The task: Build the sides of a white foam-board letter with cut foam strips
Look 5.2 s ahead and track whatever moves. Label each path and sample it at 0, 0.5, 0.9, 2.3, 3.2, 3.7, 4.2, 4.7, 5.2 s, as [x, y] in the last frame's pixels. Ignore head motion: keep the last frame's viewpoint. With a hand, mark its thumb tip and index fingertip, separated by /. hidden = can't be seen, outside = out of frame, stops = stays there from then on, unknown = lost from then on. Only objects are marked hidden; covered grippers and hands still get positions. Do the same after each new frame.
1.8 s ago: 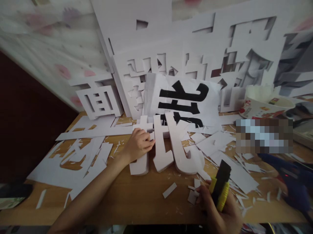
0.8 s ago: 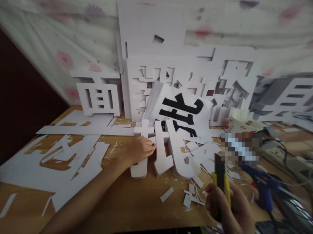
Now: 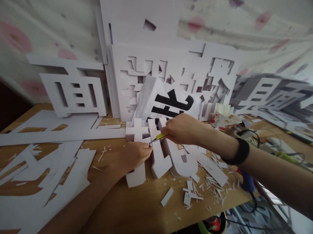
yellow and black utility knife: [160, 136] [160, 137] [158, 137] [163, 140] outside [148, 221] [148, 218] [152, 218] [153, 222]
small white foam strip: [147, 141] [147, 141] [147, 140] [150, 144] [135, 225] [136, 210] [136, 208] [135, 208] [135, 205]
left hand: [151, 148]/[147, 153] [152, 148]/[146, 154] [152, 148]/[147, 155] [153, 154]/[153, 157] outside/[132, 231] [131, 225]/[133, 222] [131, 224]/[133, 221] [130, 221]/[131, 224] [132, 218]/[132, 227]
right hand: [169, 133]/[171, 136] [168, 131]/[171, 136] [167, 130]/[169, 136] [176, 133]/[178, 138] outside/[149, 222] outside/[146, 215] outside/[145, 214] outside/[143, 215] outside/[141, 219]

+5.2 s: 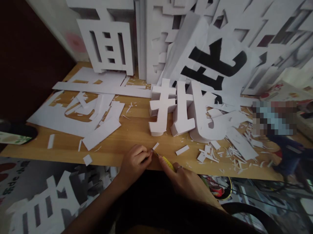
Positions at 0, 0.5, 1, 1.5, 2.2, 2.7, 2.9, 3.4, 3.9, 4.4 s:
yellow and black utility knife: [167, 163] [167, 163] [167, 164] [169, 164] [257, 223] [242, 214] [255, 200] [235, 187] [225, 184] [218, 170]
small white foam strip: [155, 147] [156, 147] [155, 148] [153, 147] [220, 224] [221, 199] [221, 190] [205, 186] [208, 192] [202, 171]
left hand: [152, 153]/[151, 159] [152, 153]/[152, 160] [152, 152]/[151, 161] [150, 151]/[149, 159] [219, 232]/outside [197, 195]/[182, 208] [149, 151]/[147, 151] [207, 190]/[208, 178] [208, 199]/[218, 179] [199, 174]/[209, 166]
right hand: [178, 176]/[158, 159] [179, 176]/[157, 157] [179, 179]/[158, 159] [181, 184]/[168, 162] [237, 226]/[223, 232] [219, 203]/[215, 213] [235, 194]/[221, 208] [218, 183]/[208, 190] [211, 187]/[204, 190] [208, 172]/[200, 176]

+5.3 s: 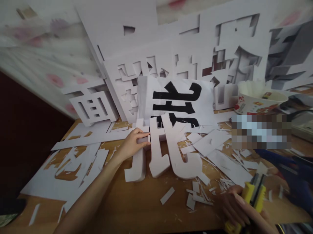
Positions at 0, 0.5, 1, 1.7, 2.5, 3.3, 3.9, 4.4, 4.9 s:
yellow and black utility knife: [251, 197] [250, 195] [248, 196] [239, 189] [224, 186] [222, 181] [239, 232] outside outside
small white foam strip: [149, 138] [149, 138] [148, 138] [146, 141] [147, 141] [145, 149] outside outside outside
left hand: [150, 142]/[151, 134] [149, 141]/[151, 135] [147, 142]/[153, 137] [149, 143]/[150, 136] [147, 145]/[151, 135] [144, 154]/[143, 148] outside outside outside
right hand: [236, 195]/[232, 195] [231, 192]/[228, 194] [230, 194]/[227, 196] [232, 181]/[231, 188] [279, 200]/[307, 210] [221, 189]/[225, 184] outside/[218, 221] outside outside

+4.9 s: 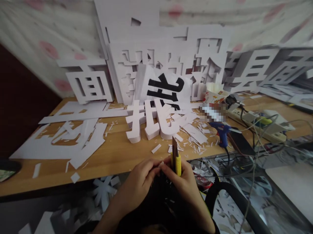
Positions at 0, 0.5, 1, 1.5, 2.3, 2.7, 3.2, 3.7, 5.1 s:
yellow and black utility knife: [177, 161] [168, 165] [144, 160] [143, 161] [142, 160] [141, 159] [147, 163] [150, 159] [197, 140]
small white foam strip: [161, 166] [141, 156] [129, 150] [129, 150] [128, 150] [128, 150] [128, 150] [127, 151] [145, 108]
left hand: [158, 166]/[164, 168] [134, 158]/[144, 155] [124, 155]/[129, 151] [127, 153]/[130, 151] [127, 152]/[130, 151] [127, 152]/[130, 151] [127, 152]/[129, 150] [125, 151]/[127, 152] [145, 110]/[145, 112]
right hand: [160, 164]/[162, 165] [160, 168]/[162, 162] [143, 163]/[141, 152] [143, 163]/[139, 152] [142, 161]/[138, 152] [144, 161]/[138, 152] [150, 164]/[144, 155] [147, 162]/[148, 153] [192, 137]/[196, 135]

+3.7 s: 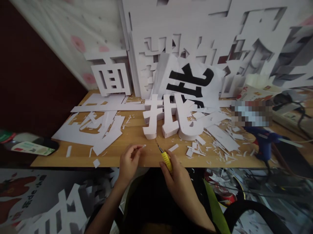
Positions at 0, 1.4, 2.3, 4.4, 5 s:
yellow and black utility knife: [166, 159] [227, 142] [226, 142] hidden [223, 141]
small white foam strip: [143, 147] [164, 104] [161, 109] stops
left hand: [141, 147]/[143, 148] [164, 106]/[164, 108] [163, 112]/[163, 109] stops
right hand: [163, 162]/[164, 153] [220, 142]/[225, 140] [220, 142]/[223, 140] unknown

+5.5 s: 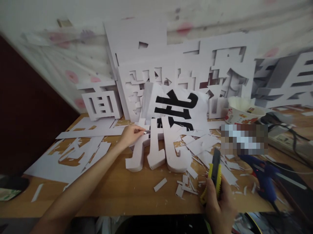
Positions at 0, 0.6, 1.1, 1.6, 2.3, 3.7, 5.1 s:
yellow and black utility knife: [214, 175] [214, 176] [214, 177] [215, 176] [207, 178] stops
small white foam strip: [145, 133] [145, 135] [149, 135] [148, 135] [147, 136] [147, 133] outside
blue hot glue gun: [261, 172] [261, 172] [261, 172] [261, 172] [261, 172] [310, 185] outside
left hand: [144, 131]/[146, 131] [143, 139]/[145, 133] [151, 139]/[151, 135] [149, 139]/[150, 133] [147, 141]/[150, 133] [148, 139]/[150, 136] outside
right hand: [208, 179]/[212, 173] [208, 179]/[212, 173] [207, 180]/[212, 174] [207, 179]/[212, 174] [212, 180]/[217, 176] [277, 179]/[275, 180] outside

